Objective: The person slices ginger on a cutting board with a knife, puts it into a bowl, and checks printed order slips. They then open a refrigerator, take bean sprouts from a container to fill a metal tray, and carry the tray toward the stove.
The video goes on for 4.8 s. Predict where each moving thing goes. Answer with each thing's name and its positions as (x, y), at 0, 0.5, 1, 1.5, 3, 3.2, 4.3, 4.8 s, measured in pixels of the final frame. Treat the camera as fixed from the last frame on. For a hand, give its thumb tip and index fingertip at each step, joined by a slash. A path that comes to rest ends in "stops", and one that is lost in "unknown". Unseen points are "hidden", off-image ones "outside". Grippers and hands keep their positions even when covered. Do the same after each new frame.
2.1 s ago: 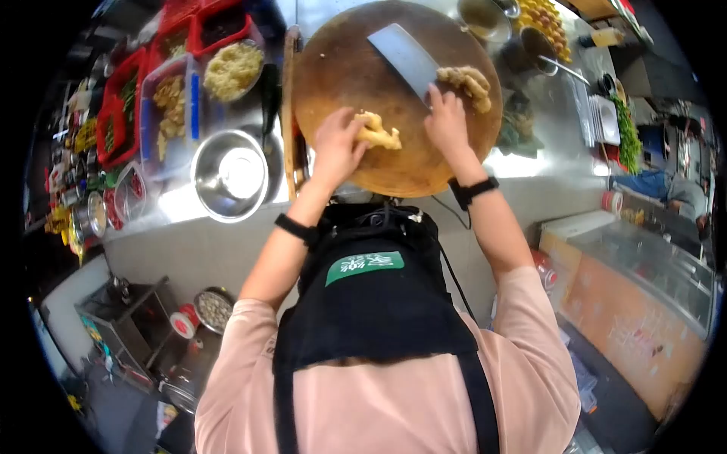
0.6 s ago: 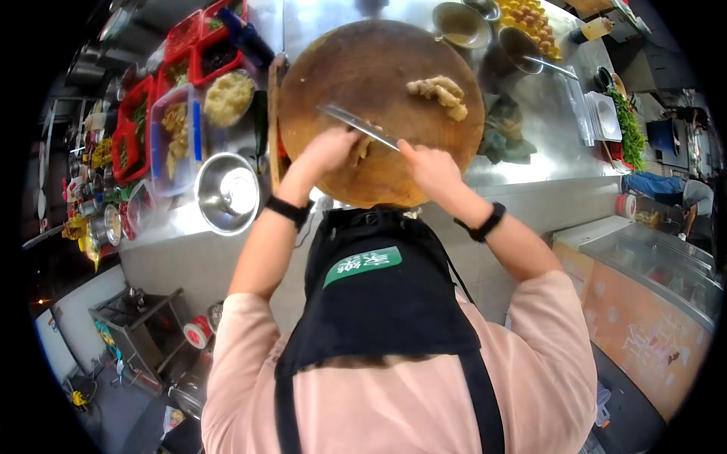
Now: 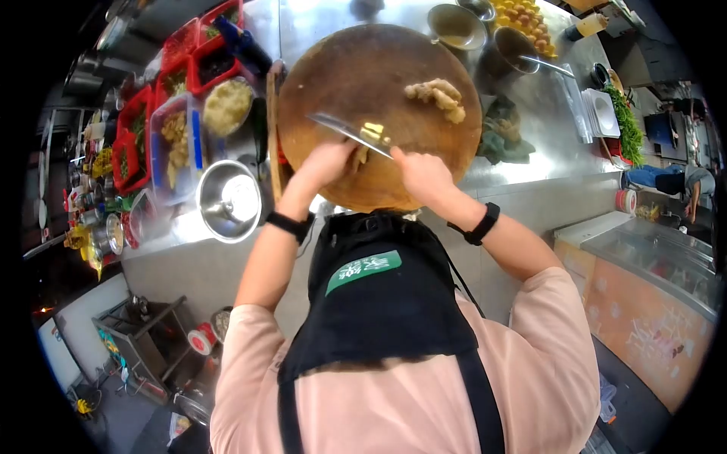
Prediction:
steel cleaver with wooden handle: (356, 136) (354, 135) (350, 134) (343, 137) (338, 134) (346, 145) (332, 130) (333, 143)
pale yellow ginger root: (363, 149) (362, 148) (360, 149) (358, 150) (354, 148) (353, 149) stops
left hand: (349, 171)/(360, 143) (348, 163)/(362, 140) (348, 162)/(361, 137) (346, 169)/(357, 140) (343, 170)/(346, 142) (347, 170)/(347, 145) (337, 168)/(343, 151) (333, 165)/(340, 149)
right hand: (405, 165)/(401, 158) (403, 160)/(400, 154) (396, 161)/(394, 158) (391, 160)/(390, 159) (386, 157)/(387, 161) (396, 170)/(396, 172) (373, 151)/(374, 153) (382, 166)/(383, 167)

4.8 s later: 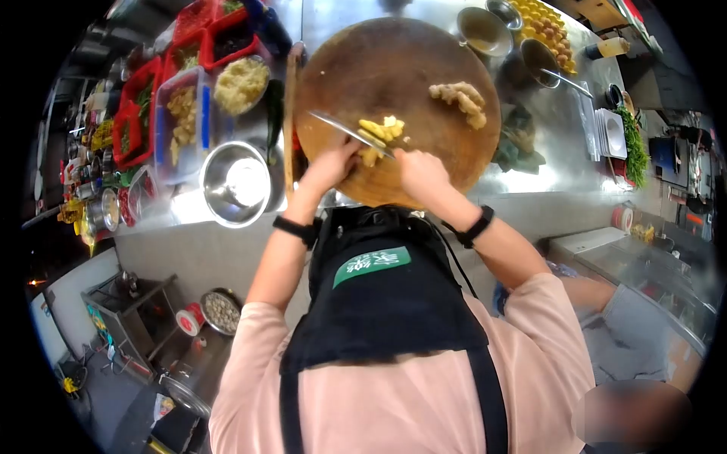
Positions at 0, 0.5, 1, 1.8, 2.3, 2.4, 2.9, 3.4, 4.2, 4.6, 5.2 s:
steel cleaver with wooden handle: (357, 136) (367, 143) (368, 134) (352, 137) (364, 143) (366, 144) (381, 134) (374, 138) (370, 132) (373, 138) (372, 139)
left hand: (353, 159)/(363, 143) (355, 159)/(363, 144) (356, 162)/(361, 149) (356, 157)/(362, 144) (356, 160)/(359, 148) (356, 159)/(358, 148) (353, 136)/(351, 129) (355, 139)/(352, 134) stops
right hand: (405, 165)/(404, 166) (418, 173)/(418, 173) (418, 166)/(417, 166) (403, 164)/(400, 160) (419, 173)/(419, 174) (420, 175)/(419, 176) (422, 175)/(422, 172) (420, 176)/(420, 175) (413, 163)/(413, 163) (423, 173)/(423, 174) (424, 176)/(425, 177)

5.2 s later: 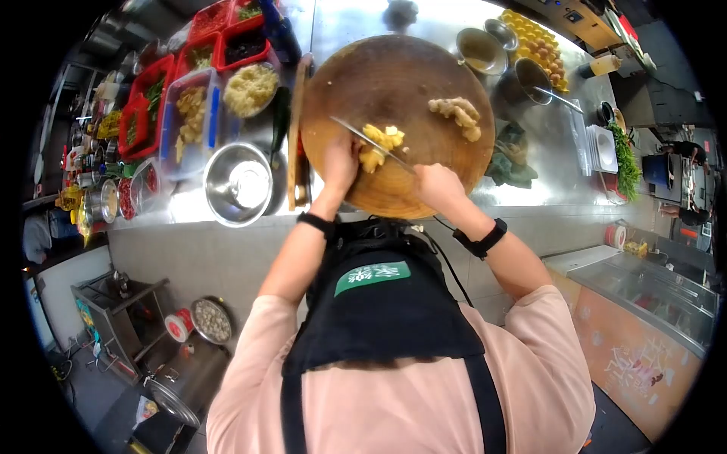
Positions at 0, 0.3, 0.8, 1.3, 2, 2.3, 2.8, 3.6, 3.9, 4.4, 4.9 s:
steel cleaver with wooden handle: (375, 144) (375, 145) (376, 142) (373, 153) (361, 143) (363, 146) (364, 147) (358, 142) (370, 155) (364, 153) (351, 141)
left hand: (358, 145)/(355, 143) (357, 142)/(356, 143) (363, 163)/(360, 157) (372, 171)/(367, 147) (370, 169)/(363, 155) (369, 170)/(362, 156) stops
right hand: (422, 180)/(423, 182) (421, 178)/(420, 180) (423, 174)/(423, 175) (423, 183)/(423, 183) (408, 174)/(408, 176) (409, 177)/(408, 179) (412, 180)/(413, 181) (399, 175)/(400, 175) (419, 193)/(419, 193) (412, 189)/(413, 191) (392, 173)/(392, 175)

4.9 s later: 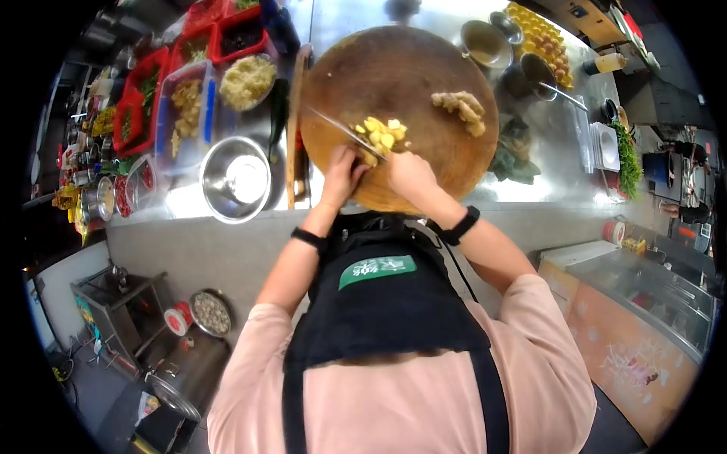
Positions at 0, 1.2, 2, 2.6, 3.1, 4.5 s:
steel cleaver with wooden handle: (352, 136) (371, 154) (360, 142) (366, 156) (355, 136) (393, 140)
pale yellow ginger root: (378, 140) (376, 141) (375, 141) (376, 140) (380, 137) (381, 121)
left hand: (366, 165)/(360, 155) (366, 165)/(358, 157) (364, 165)/(357, 159) (364, 165)/(358, 159) (364, 167)/(360, 159) (401, 136)/(386, 112)
right hand: (395, 170)/(395, 171) (418, 193)/(420, 192) (405, 181)/(405, 177) (411, 193)/(412, 193) (390, 171)/(393, 170) (399, 182)/(403, 183)

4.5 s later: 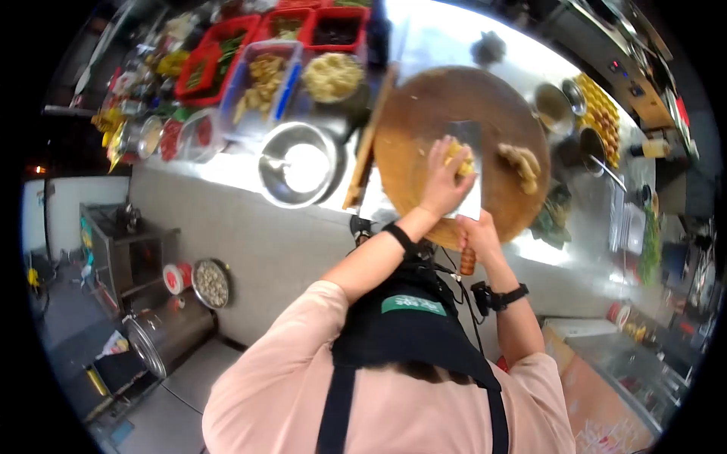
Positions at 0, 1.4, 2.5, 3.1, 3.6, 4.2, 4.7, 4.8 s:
steel cleaver with wooden handle: (463, 178) (319, 40) (564, 193) (555, 196) (571, 220) (571, 218) (535, 201) (529, 199)
pale yellow ginger root: (459, 158) (246, 94) hidden hidden hidden hidden hidden hidden
knobbly brown ginger root: (523, 165) (523, 165) (523, 165) (523, 165) (523, 165) (508, 150) (447, 171) (453, 191)
left hand: (472, 176)/(466, 151) (250, 112)/(242, 98) (444, 181)/(450, 177) (289, 80)/(288, 74) (476, 141)/(489, 129) (512, 161)/(519, 153) (458, 179)/(451, 163) (461, 196)/(456, 178)
right hand: (459, 217)/(461, 219) (329, 82)/(328, 81) (555, 237)/(553, 234) (542, 240)/(541, 238) (556, 257)/(554, 252) (562, 258)/(560, 251) (533, 242)/(529, 235) (529, 237)/(530, 232)

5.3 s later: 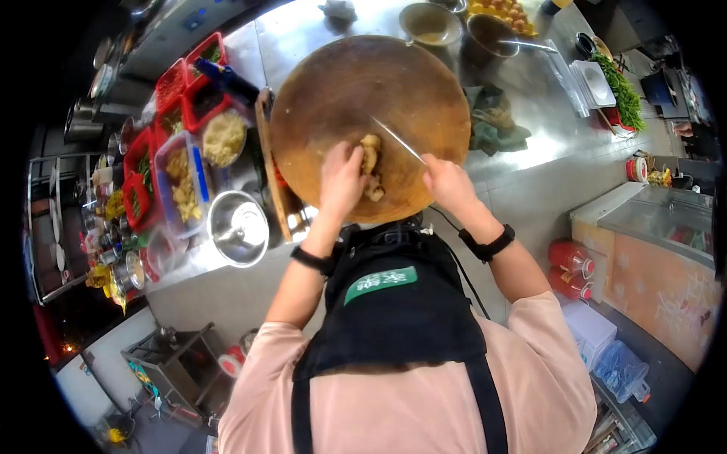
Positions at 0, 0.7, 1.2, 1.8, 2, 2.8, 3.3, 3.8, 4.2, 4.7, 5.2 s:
steel cleaver with wooden handle: (402, 143) (366, 137) (368, 132) (367, 133) (361, 130) (357, 134) (354, 133) (358, 138) (366, 147) (354, 134) (365, 151)
left hand: (365, 176)/(361, 151) (357, 162)/(363, 138) (358, 152)/(364, 137) (356, 152)/(362, 137) (356, 155)/(362, 141) (353, 158)/(359, 139) stops
right hand: (428, 173)/(431, 165) (405, 174)/(406, 167) (403, 160)/(405, 161) (406, 156)/(406, 159) (400, 159)/(401, 163) (396, 162)/(397, 165) (392, 160)/(393, 164) (396, 168)/(397, 172) (402, 175)/(403, 177) (388, 162)/(388, 165) (400, 180)/(401, 183)

